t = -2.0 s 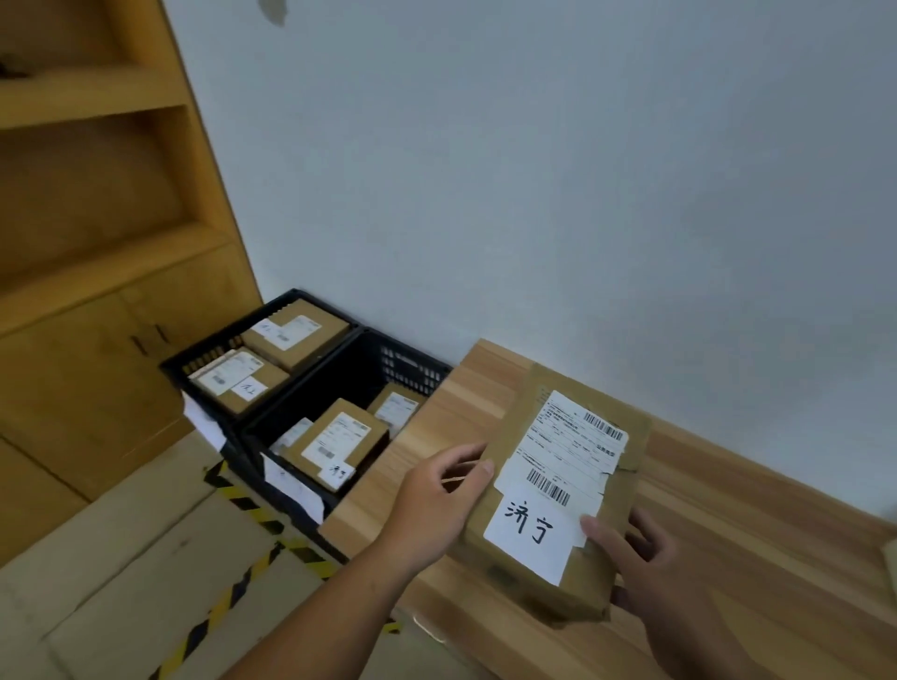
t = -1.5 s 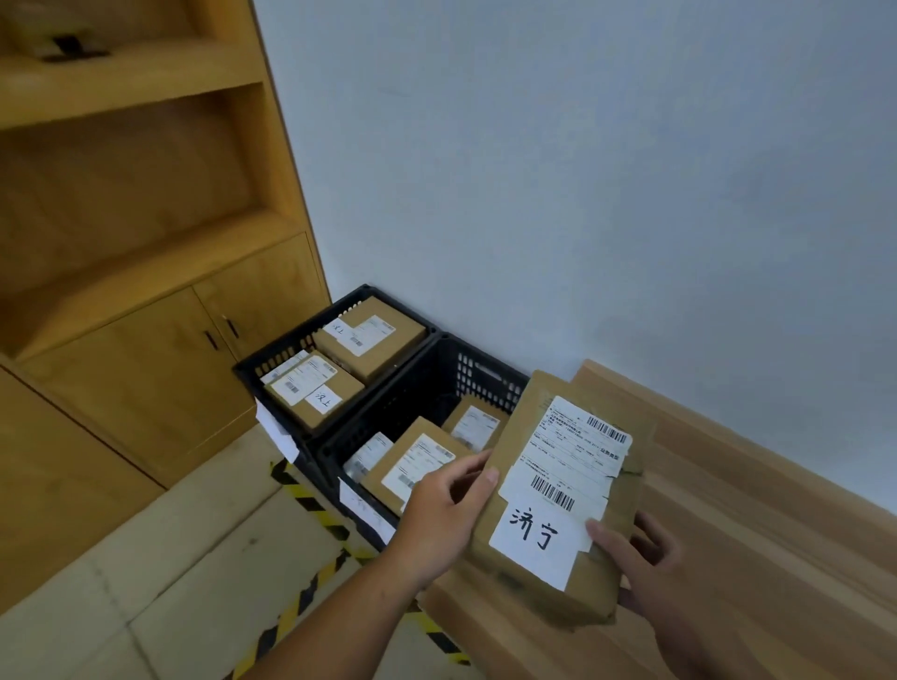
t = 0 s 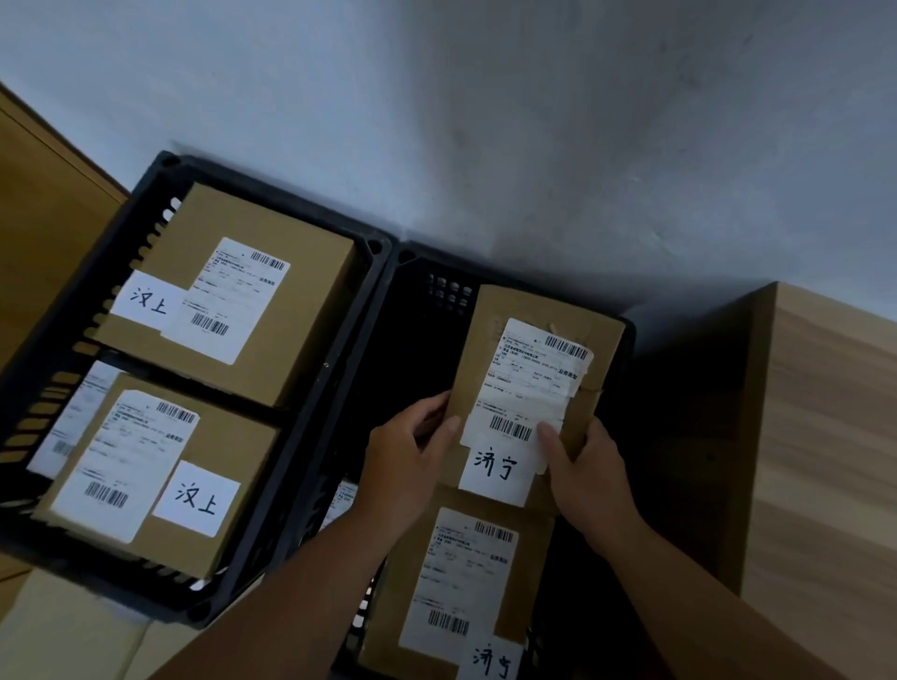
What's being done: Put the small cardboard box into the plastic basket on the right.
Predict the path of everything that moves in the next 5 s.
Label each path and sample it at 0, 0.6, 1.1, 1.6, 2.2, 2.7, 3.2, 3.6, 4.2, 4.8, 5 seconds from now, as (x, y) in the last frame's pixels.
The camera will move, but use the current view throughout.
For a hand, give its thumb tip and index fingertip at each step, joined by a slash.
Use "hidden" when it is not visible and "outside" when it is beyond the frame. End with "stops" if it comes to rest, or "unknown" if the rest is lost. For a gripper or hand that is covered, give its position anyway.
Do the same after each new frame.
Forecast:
left hand: (454, 422)/(453, 391) (449, 437)/(452, 431) (612, 540)/(574, 471) outside unknown
right hand: (544, 425)/(556, 414) (533, 428)/(550, 421) (688, 552)/(728, 470) outside unknown

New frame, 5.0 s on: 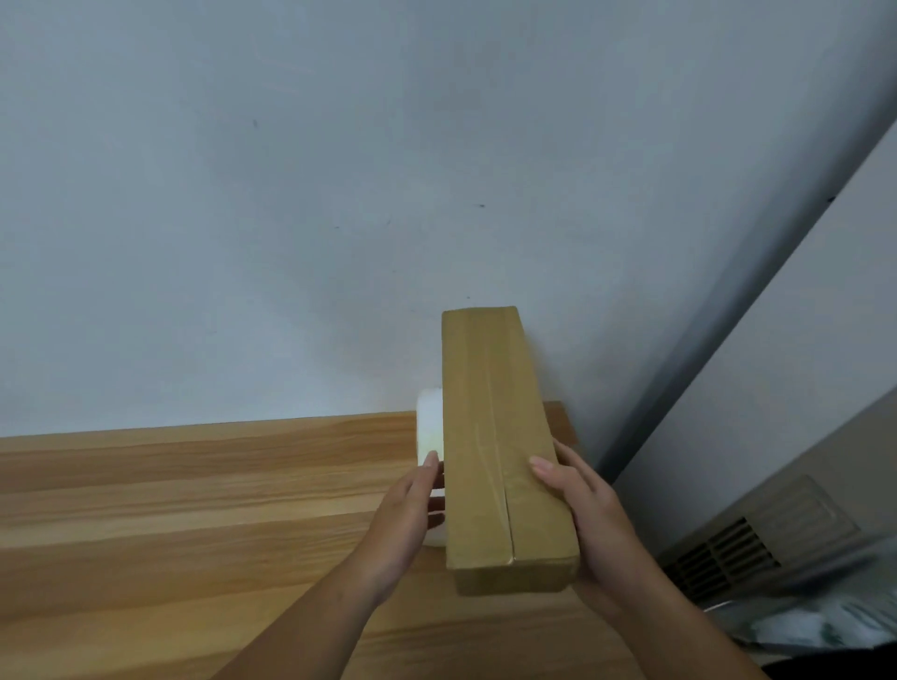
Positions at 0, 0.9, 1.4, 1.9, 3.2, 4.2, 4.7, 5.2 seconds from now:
long narrow cardboard box: (500, 446) (380, 495) (257, 574) outside outside outside outside outside
left hand: (435, 451)/(467, 464) (324, 510)/(329, 496) (137, 635)/(163, 602) outside outside outside outside outside
right hand: (522, 464)/(529, 434) (388, 537)/(405, 482) (238, 667)/(239, 619) outside outside outside outside outside

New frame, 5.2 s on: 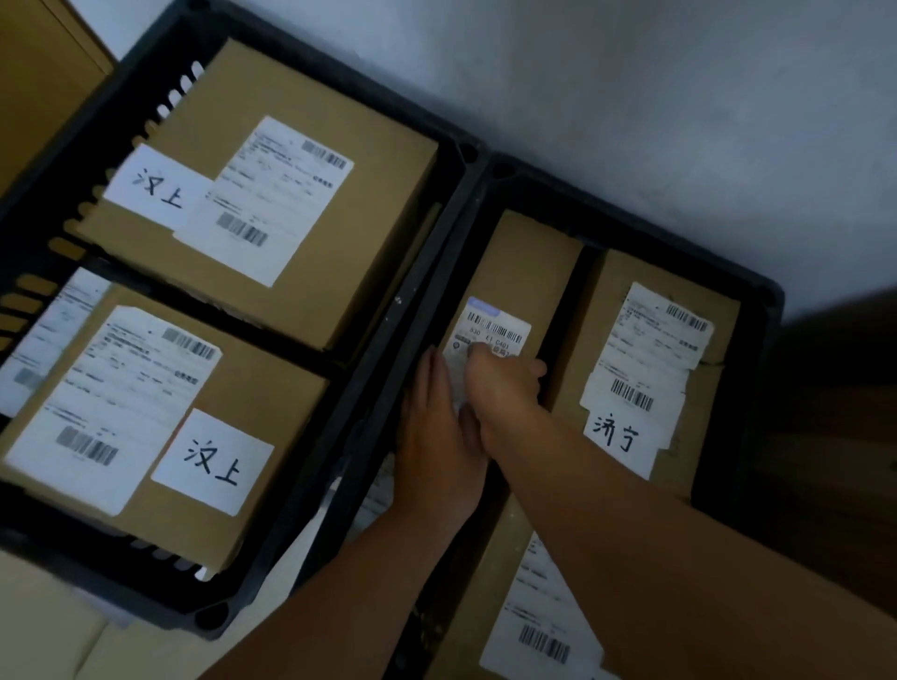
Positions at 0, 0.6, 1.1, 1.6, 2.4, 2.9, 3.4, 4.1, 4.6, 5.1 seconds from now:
long narrow cardboard box: (498, 334) (476, 346) (474, 359) (483, 367) stops
left hand: (477, 400)/(433, 339) (457, 438)/(437, 382) (472, 440)/(473, 410) outside unknown
right hand: (473, 342)/(516, 362) (466, 360)/(525, 367) (466, 375)/(503, 353) outside unknown

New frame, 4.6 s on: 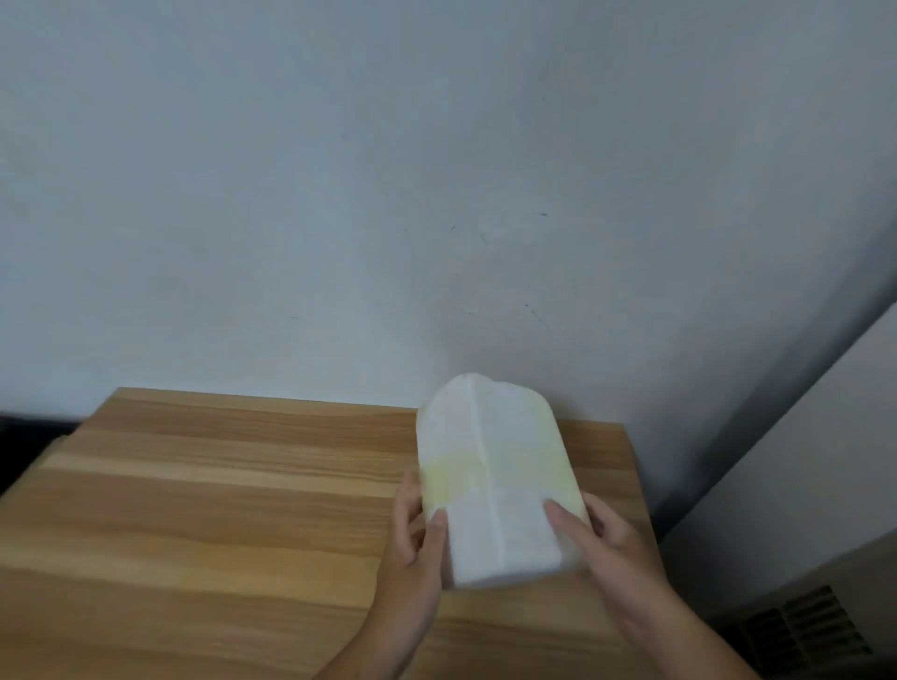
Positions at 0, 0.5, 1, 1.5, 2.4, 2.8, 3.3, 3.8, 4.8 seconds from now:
white foam box: (496, 480) (443, 518) (421, 542) (311, 577) outside outside outside outside outside
left hand: (445, 506)/(428, 472) (378, 556)/(378, 530) (371, 612)/(364, 550) (190, 666)/(210, 611) outside outside outside outside outside
right hand: (545, 511)/(543, 500) (516, 525)/(497, 519) (465, 554)/(448, 550) (304, 623)/(320, 604) outside outside outside outside outside

